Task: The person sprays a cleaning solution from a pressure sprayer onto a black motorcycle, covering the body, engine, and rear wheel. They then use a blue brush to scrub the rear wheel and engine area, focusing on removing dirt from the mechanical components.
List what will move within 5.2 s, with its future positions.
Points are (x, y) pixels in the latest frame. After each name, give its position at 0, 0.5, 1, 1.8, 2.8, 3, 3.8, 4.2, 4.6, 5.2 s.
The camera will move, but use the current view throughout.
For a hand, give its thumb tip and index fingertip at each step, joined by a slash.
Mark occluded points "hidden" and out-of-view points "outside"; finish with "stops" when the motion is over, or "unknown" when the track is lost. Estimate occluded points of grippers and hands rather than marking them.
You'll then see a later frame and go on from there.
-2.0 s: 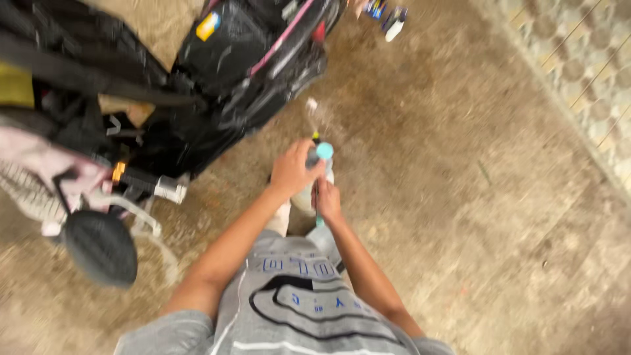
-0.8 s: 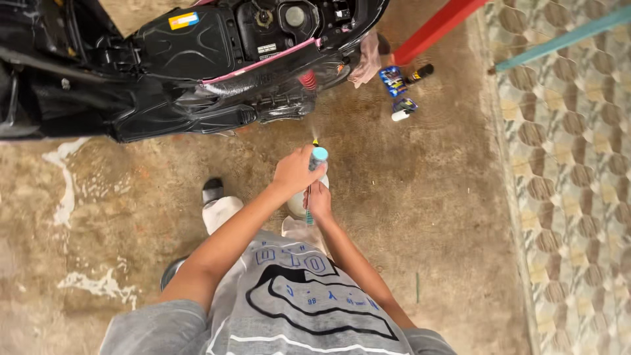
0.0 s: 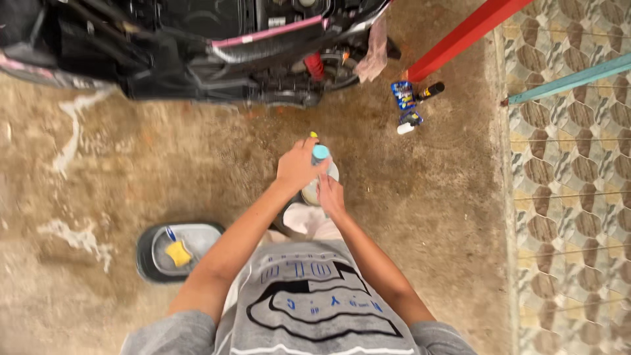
white pressure sprayer with teal pump knob: (318, 176) (339, 161) (338, 143) (317, 138) (303, 148) (299, 156) (294, 156) (320, 143) (327, 145) (321, 145)
left hand: (327, 161)/(314, 144) (352, 124)/(345, 127) (338, 131)/(328, 133) (314, 131)/(308, 126) (298, 141)/(291, 137) (297, 142)/(288, 137) (295, 143)/(284, 136) (320, 139)/(312, 130) (324, 139)/(318, 131) (325, 136)/(318, 128)
right hand: (320, 168)/(316, 184) (327, 176)/(330, 179) (334, 161)/(334, 162) (319, 132)/(319, 143) (308, 140)/(305, 149) (296, 148)/(298, 157) (295, 148)/(295, 157) (326, 139)/(320, 148) (334, 135)/(327, 144) (324, 137)/(320, 147)

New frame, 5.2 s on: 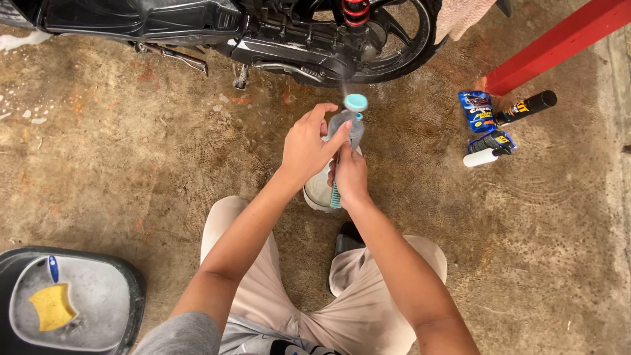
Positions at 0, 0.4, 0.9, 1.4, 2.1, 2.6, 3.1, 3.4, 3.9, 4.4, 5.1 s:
white pressure sprayer with teal pump knob: (337, 156) (348, 134) (340, 146) (306, 144) (298, 142) (292, 125) (296, 131) (300, 125) (339, 114) (360, 121) (343, 113)
left hand: (350, 126)/(334, 108) (375, 107)/(354, 78) (359, 101)/(347, 84) (321, 89)/(304, 91) (302, 86)/(291, 88) (265, 105)/(261, 102) (265, 104)/(262, 104) (274, 109)/(271, 108) (315, 92)/(309, 85) (360, 103)/(356, 77) (352, 97)/(336, 60)
right hand: (346, 137)/(335, 159) (341, 139)/(330, 155) (343, 133)/(332, 154) (291, 154)/(300, 171) (284, 146)/(291, 158) (298, 130)/(292, 155) (302, 129)/(295, 155) (309, 128)/(299, 151) (341, 124)/(323, 142) (360, 129)/(339, 148) (348, 116)/(329, 138)

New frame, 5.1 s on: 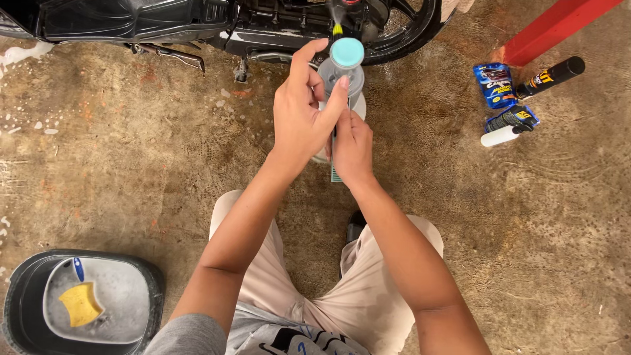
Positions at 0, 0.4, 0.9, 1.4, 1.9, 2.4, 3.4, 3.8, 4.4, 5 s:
white pressure sprayer with teal pump knob: (341, 101) (335, 155) (357, 132) (332, 146) (283, 163) (156, 199) (132, 225) stops
blue-handled paintbrush: (80, 274) (80, 274) (80, 274) (80, 274) (80, 274) (80, 274) (80, 274) (137, 281) (87, 305) (130, 291)
left hand: (344, 84)/(325, 44) (327, 108)/(313, 85) (323, 104)/(310, 85) (339, 99)/(320, 83) (273, 133)/(253, 131) (147, 212)/(129, 218) (76, 316)/(63, 327) (102, 304)/(90, 313) (134, 313)/(132, 314) (133, 305)/(134, 307)
right hand: (345, 104)/(328, 128) (346, 130)/(336, 153) (374, 109)/(357, 132) (328, 136)/(331, 162) (273, 167)/(282, 173) (166, 211)/(172, 208) (97, 280)/(61, 284) (153, 289)/(156, 278) (106, 302)/(125, 299) (140, 292)/(152, 289)

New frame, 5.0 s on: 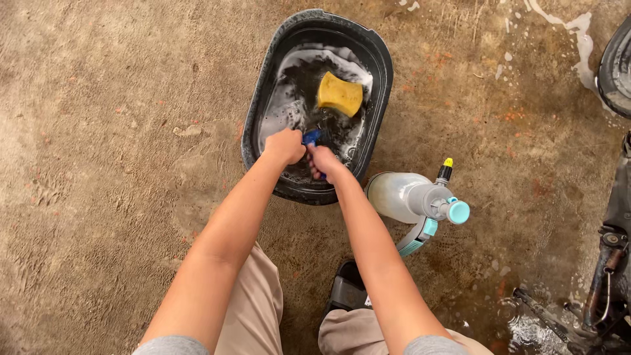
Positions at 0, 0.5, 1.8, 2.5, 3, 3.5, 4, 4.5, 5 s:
blue-handled paintbrush: (313, 138) (314, 137) outside outside outside outside outside outside outside
left hand: (300, 147)/(295, 141) (297, 144)/(294, 138) outside outside outside outside outside outside outside
right hand: (307, 144)/(308, 159) (308, 145)/(318, 153) outside outside outside outside outside outside outside

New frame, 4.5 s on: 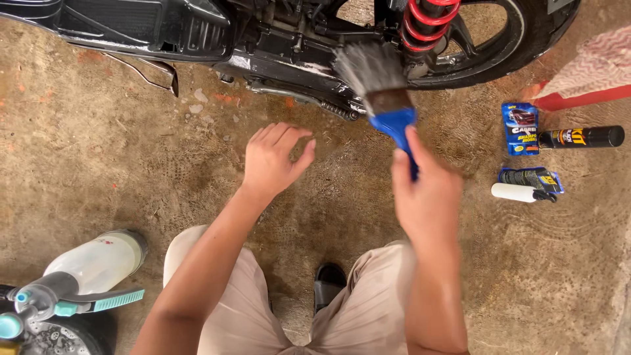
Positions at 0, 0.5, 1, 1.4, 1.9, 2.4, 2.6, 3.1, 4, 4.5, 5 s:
blue-handled paintbrush: (390, 112) (395, 103) (406, 96) (390, 80) (403, 87) (405, 93) (429, 113) (406, 99) (403, 92) (413, 99) (434, 120)
left hand: (312, 140)/(305, 136) (335, 146)/(333, 131) (345, 130)/(340, 116) (332, 128)/(327, 116) (362, 117)/(355, 111) (370, 116)/(362, 112) (372, 116)/(364, 114) (372, 116)/(364, 116) (373, 118)/(364, 117) (369, 120)/(360, 119) (366, 118)/(355, 120)
right hand: (397, 149)/(407, 126) (393, 152)/(409, 121) (396, 128)/(409, 105) (402, 123)/(415, 103) (416, 131)/(430, 111) (415, 136)/(426, 117) (438, 146)/(451, 130) (413, 147)/(426, 130) (406, 137)/(420, 116) (417, 139)/(428, 121) (474, 138)/(460, 128)

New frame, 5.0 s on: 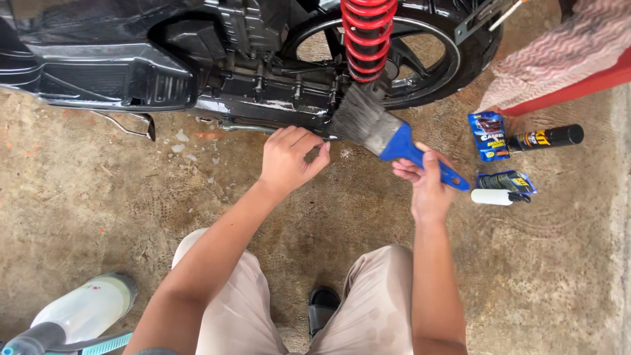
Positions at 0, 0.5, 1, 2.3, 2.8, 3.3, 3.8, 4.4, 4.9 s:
blue-handled paintbrush: (394, 139) (404, 138) (376, 130) (216, 125) (279, 123) (341, 122) (255, 120) (320, 103) (317, 109)
left hand: (327, 145)/(317, 147) (316, 144)/(306, 151) (313, 147)/(301, 151) (230, 120)/(231, 136) (266, 134)/(252, 148) (257, 132)/(244, 144) (250, 135)/(245, 147) (282, 137)/(266, 149) (285, 136)/(269, 148)
right hand: (431, 152)/(419, 144) (438, 145)/(428, 141) (410, 138)/(402, 135) (243, 165)/(236, 138) (291, 166)/(280, 140) (351, 158)/(348, 137) (277, 154)/(270, 133) (326, 152)/(332, 127) (323, 158)/(325, 136)

